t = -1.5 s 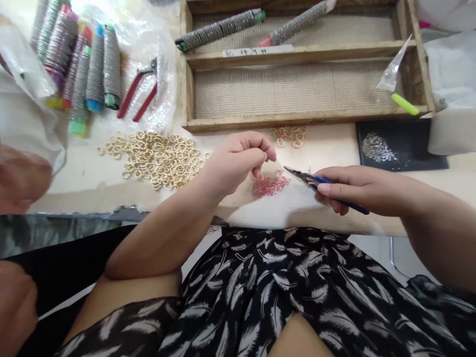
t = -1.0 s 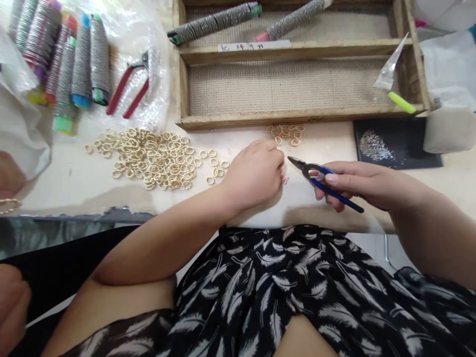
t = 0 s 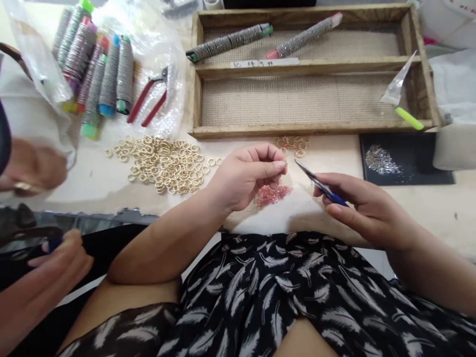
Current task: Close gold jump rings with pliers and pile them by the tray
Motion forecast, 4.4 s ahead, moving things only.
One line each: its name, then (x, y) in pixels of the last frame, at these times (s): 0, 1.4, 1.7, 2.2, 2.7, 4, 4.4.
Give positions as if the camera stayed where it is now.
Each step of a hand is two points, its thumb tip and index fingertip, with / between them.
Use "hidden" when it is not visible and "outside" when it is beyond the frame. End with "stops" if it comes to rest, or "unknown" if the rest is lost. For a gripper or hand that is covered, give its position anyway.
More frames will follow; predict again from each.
blue-handled pliers: (320, 184) (321, 189) (322, 189) (321, 191) (319, 190) (319, 194) (318, 194)
left hand: (288, 168)/(279, 167) (291, 175)/(281, 172) (291, 176)/(281, 172) (289, 177)/(281, 173) (287, 175)/(281, 172) (280, 168)/(289, 170) (281, 168)/(289, 168)
right hand: (322, 208)/(310, 183) (316, 209)/(306, 180) (316, 209)/(306, 180) (318, 211)/(306, 181) (318, 212)/(306, 186) (326, 208)/(314, 206) (327, 209)/(312, 207)

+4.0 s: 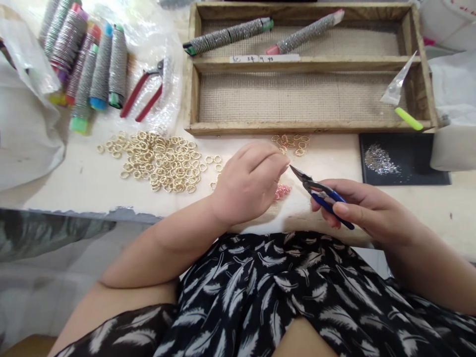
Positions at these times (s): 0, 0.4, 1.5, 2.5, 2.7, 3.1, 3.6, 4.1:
gold jump ring: hidden hidden (279, 160) (287, 164) (287, 164) (287, 169) (288, 171) hidden
left hand: (280, 167)/(289, 169) (281, 167)/(289, 167) (276, 159)/(279, 159) (280, 165)/(287, 169) (282, 163)/(290, 167) (279, 165)/(293, 171) (287, 172)/(295, 174) (285, 172)/(299, 175)
right hand: (326, 207)/(314, 206) (327, 209)/(312, 207) (323, 204)/(316, 195) (320, 201)/(316, 204) (323, 200)/(315, 207) (332, 200)/(322, 214) (335, 205)/(323, 217) (337, 204)/(323, 214)

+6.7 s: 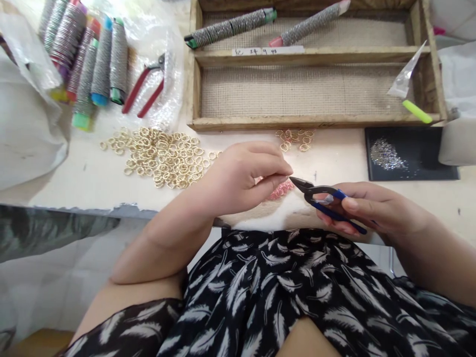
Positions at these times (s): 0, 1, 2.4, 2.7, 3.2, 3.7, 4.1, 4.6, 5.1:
gold jump ring: hidden (289, 170) (291, 171) (289, 177) (287, 185) (285, 183) (285, 184) (282, 175) (282, 177)
left hand: (286, 175)/(293, 182) (287, 168)/(292, 173) (286, 170)/(296, 173) (287, 173)/(296, 176) (283, 188)/(291, 190) (282, 186)/(285, 188) (282, 186)/(284, 190) (275, 173)/(284, 176) (280, 174)/(291, 177)
right hand: (340, 205)/(328, 220) (340, 200)/(329, 216) (344, 200)/(331, 216) (341, 200)/(331, 217) (333, 214)/(327, 227) (319, 218)/(304, 200) (321, 219)/(306, 202) (322, 212)/(306, 194) (322, 208)/(306, 193)

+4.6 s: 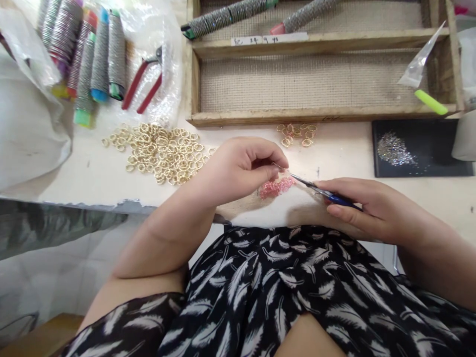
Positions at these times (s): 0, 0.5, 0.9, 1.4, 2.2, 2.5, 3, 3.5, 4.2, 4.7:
left hand: (276, 170)/(285, 173) (281, 171)/(293, 174) (284, 173)/(290, 177) (278, 180)/(282, 179) (287, 182)/(291, 185) (286, 179)/(291, 189) (289, 182)/(293, 186) (287, 182)/(293, 186) (288, 184)/(289, 186) (285, 180)/(290, 184)
right hand: (325, 210)/(308, 191) (325, 206)/(308, 190) (324, 212)/(306, 194) (320, 214)/(304, 192) (327, 217)/(307, 196) (328, 216)/(307, 197) (328, 217)/(307, 198) (330, 216)/(308, 198) (330, 220)/(308, 202) (328, 215)/(318, 213)

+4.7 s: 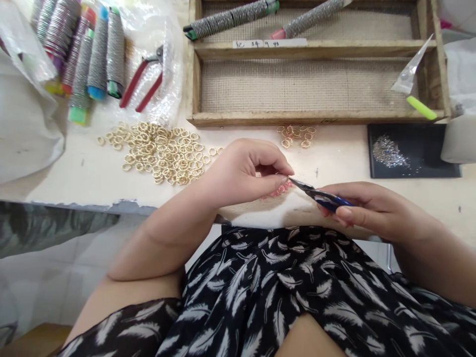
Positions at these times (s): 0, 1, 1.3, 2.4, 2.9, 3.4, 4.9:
blue-handled pliers: (321, 197) (329, 198) (331, 197) (326, 191) (322, 185) stops
left hand: (285, 180)/(291, 184) (290, 179)/(295, 179) (289, 174)/(296, 177) (281, 164)/(290, 167) (287, 163)/(295, 157) (286, 159)/(289, 160) (293, 158)/(287, 172)
right hand: (328, 213)/(317, 212) (349, 205)/(325, 215) (350, 200)/(325, 210) (332, 194)/(328, 219) (322, 199)/(321, 210) (323, 204)/(308, 183) (316, 200)/(304, 182)

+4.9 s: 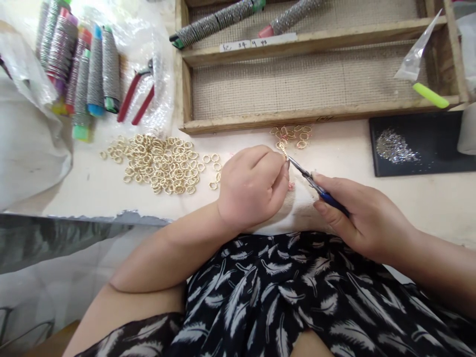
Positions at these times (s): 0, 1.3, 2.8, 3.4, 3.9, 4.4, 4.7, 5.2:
blue-handled pliers: (318, 188) (318, 187) (321, 183) (326, 176) (339, 168) (338, 168) (331, 168) (325, 177)
gold jump ring: (284, 154) (284, 154) (286, 158) (281, 147) stops
left hand: (285, 162)/(281, 177) (282, 163)/(277, 179) (286, 164)/(278, 172) (275, 149)/(276, 161) unknown
right hand: (313, 206)/(301, 185) (313, 206)/(302, 183) (322, 206)/(307, 195) (331, 194)/(317, 182) (351, 182)/(336, 185) (341, 181)/(329, 183) (338, 187)/(326, 184) (325, 199)/(314, 177)

